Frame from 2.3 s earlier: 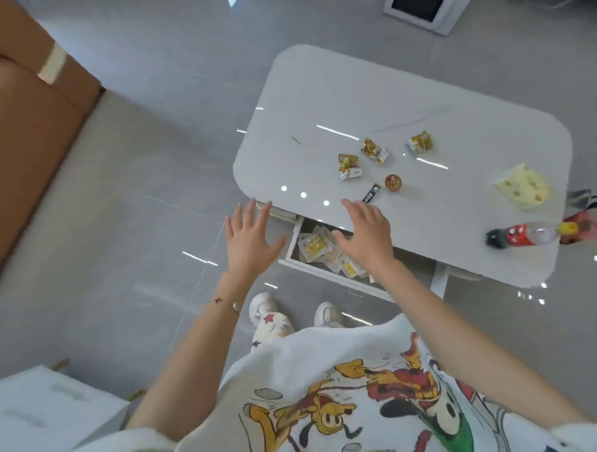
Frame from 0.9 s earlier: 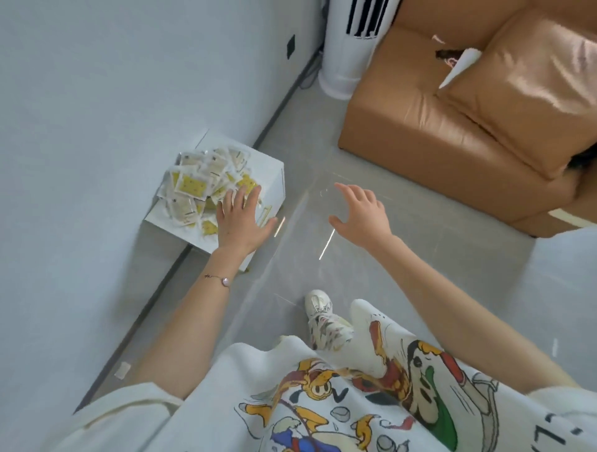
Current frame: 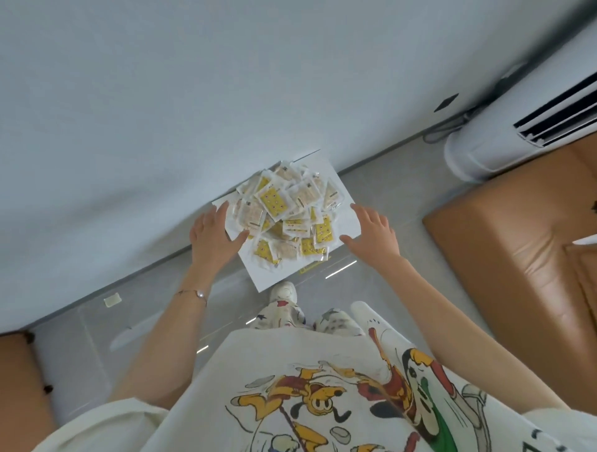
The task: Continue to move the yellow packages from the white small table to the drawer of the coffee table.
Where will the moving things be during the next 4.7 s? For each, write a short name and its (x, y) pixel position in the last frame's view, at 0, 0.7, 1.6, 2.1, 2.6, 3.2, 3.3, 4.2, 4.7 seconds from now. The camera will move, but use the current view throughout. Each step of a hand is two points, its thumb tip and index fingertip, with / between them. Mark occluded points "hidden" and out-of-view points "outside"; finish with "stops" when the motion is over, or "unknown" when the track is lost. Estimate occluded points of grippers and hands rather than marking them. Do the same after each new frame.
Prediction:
bunch of yellow packets, patterned side up: (273, 200) (273, 200) (260, 217) (258, 225) (258, 227) (217, 278) (205, 308) outside outside
bunch of yellow packets, label side up: (306, 194) (306, 194) (306, 196) (286, 204) (299, 195) (258, 219) (242, 241) outside outside
left hand: (245, 230)/(223, 203) (263, 218)/(238, 213) (258, 220)/(252, 223) (258, 227)/(250, 227) (258, 228)/(249, 228) (218, 282)/(198, 286) (206, 312)/(188, 319) outside outside
right hand: (343, 234)/(355, 204) (297, 209)/(316, 187) (304, 206)/(320, 189) (288, 210)/(300, 193) (300, 199)/(306, 190) (262, 225)/(258, 208) (246, 248)/(239, 231) outside outside

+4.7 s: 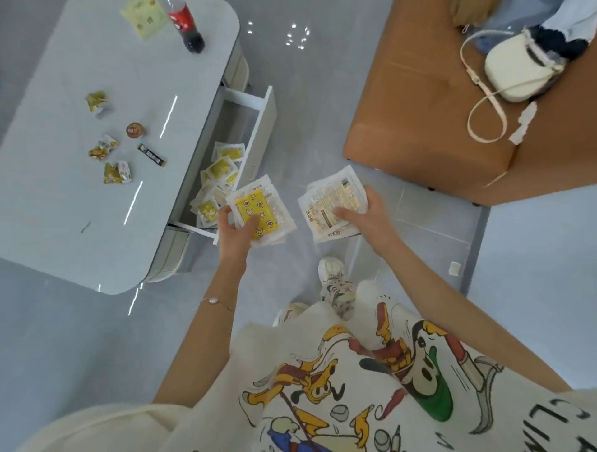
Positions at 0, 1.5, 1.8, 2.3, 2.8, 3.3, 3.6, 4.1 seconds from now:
bunch of yellow packets, patterned side up: (259, 212) (213, 207) (211, 206) (216, 200) (216, 200) (216, 200) hidden hidden
bunch of yellow packets, label side up: (333, 204) (220, 140) (222, 156) (204, 155) (204, 155) hidden hidden hidden
left hand: (256, 216)/(237, 205) (210, 204)/(202, 210) (209, 204)/(202, 210) (192, 191)/(180, 200) (150, 209)/(120, 227) (184, 393)/(157, 444) outside outside
right hand: (333, 209)/(344, 194) (226, 144)/(227, 140) (225, 158)/(228, 157) (211, 141)/(205, 126) (138, 144)/(113, 133) (139, 324)/(90, 346) outside outside

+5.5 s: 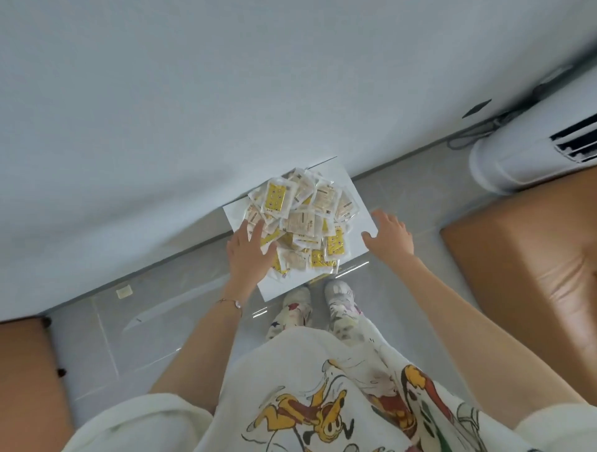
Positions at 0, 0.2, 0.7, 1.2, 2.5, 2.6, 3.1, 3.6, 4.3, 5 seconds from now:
bunch of yellow packets, patterned side up: (276, 197) (276, 197) (276, 197) (276, 202) (272, 212) (270, 217) (263, 240) (245, 305) outside outside
bunch of yellow packets, label side up: (325, 199) (325, 199) (325, 199) (335, 199) (348, 193) (342, 198) (321, 212) (297, 240) (197, 395) outside
left hand: (273, 240)/(261, 219) (274, 235)/(261, 218) (280, 207)/(258, 200) (277, 210)/(255, 202) (272, 220)/(259, 217) (271, 224)/(262, 222) (269, 250)/(258, 245) (254, 316)/(231, 319) outside outside
right hand: (365, 232)/(373, 213) (348, 215)/(358, 199) (322, 200)/(344, 186) (330, 205)/(344, 195) (343, 196)/(350, 185) (337, 198)/(344, 188) (315, 212)/(321, 195) (294, 252)/(292, 227) outside/(165, 436) outside

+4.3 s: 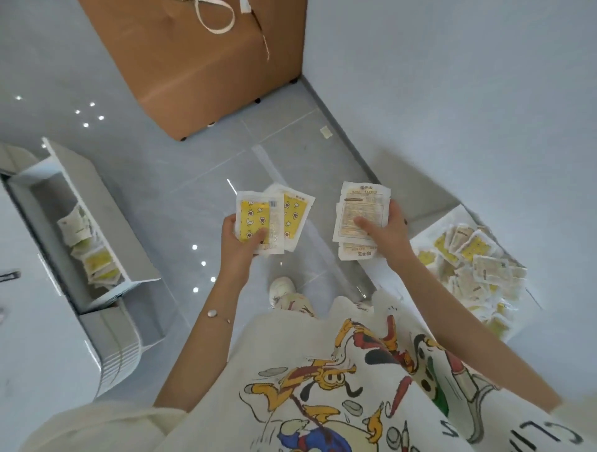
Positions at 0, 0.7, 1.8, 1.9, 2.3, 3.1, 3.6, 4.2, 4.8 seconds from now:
bunch of yellow packets, patterned side up: (271, 220) (101, 228) outside outside (12, 242) (86, 251) (92, 249) (92, 249) hidden
bunch of yellow packets, label side up: (361, 218) (192, 171) (16, 140) (11, 140) (55, 165) (95, 202) (97, 212) (97, 212) hidden
left hand: (266, 231)/(248, 216) (105, 240)/(82, 243) outside outside (16, 245)/(10, 257) (84, 242)/(82, 262) outside outside (146, 356)/(166, 408)
right hand: (355, 220)/(372, 204) (152, 172)/(155, 151) outside outside outside (64, 205)/(54, 196) outside outside (93, 359)/(80, 415)

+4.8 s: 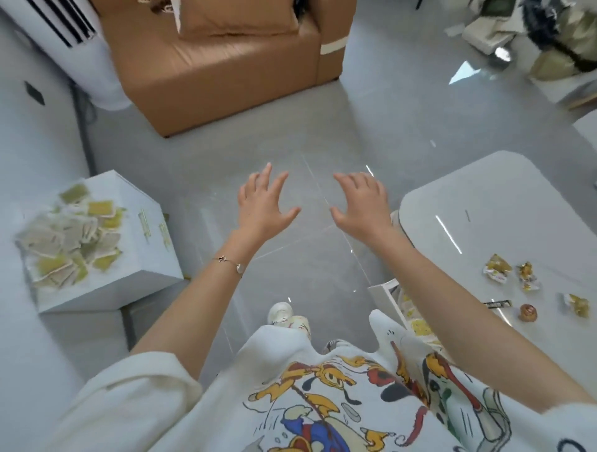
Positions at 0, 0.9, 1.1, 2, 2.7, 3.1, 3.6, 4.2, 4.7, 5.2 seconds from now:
bunch of yellow packets, label side up: hidden (45, 241) (45, 241) (45, 241) (45, 241) (48, 257) (46, 266) (47, 262) (5, 249) outside
bunch of dark yellow packets: (74, 193) (74, 193) (74, 193) (74, 193) (74, 193) (82, 199) (67, 202) (59, 193) (17, 193) outside
left hand: (297, 205)/(283, 171) (107, 173)/(74, 167) (82, 180)/(47, 178) (35, 229)/(26, 244) (50, 243)/(40, 277) (58, 258)/(49, 282) (55, 266)/(46, 277) (53, 262)/(48, 274) (12, 250)/(7, 266) outside
right hand: (334, 209)/(338, 176) (136, 141)/(118, 122) (107, 137)/(85, 123) (52, 184)/(43, 177) (73, 206)/(64, 188) (85, 203)/(80, 191) (65, 207)/(62, 197) (52, 194)/(51, 189) (5, 194)/outside outside

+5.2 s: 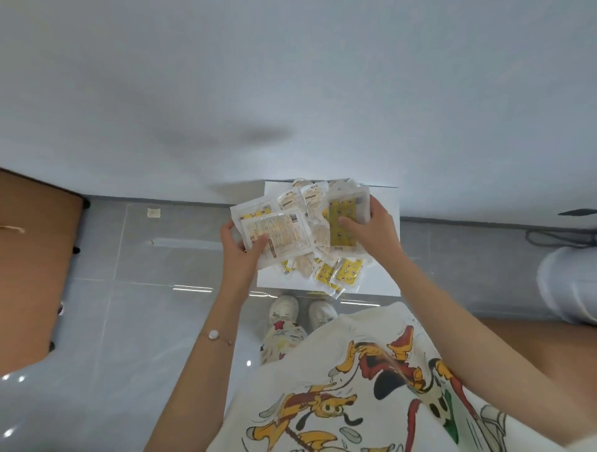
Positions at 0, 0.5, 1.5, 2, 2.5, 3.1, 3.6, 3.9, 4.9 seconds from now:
bunch of yellow packets, label side up: (273, 232) (129, 317) outside outside outside outside outside outside outside
bunch of dark yellow packets: (345, 220) (212, 270) outside outside outside outside outside stops
left hand: (266, 236)/(240, 220) (123, 326)/(86, 324) outside outside outside outside outside outside outside
right hand: (342, 217)/(350, 202) (200, 276)/(202, 257) outside outside outside outside outside outside outside

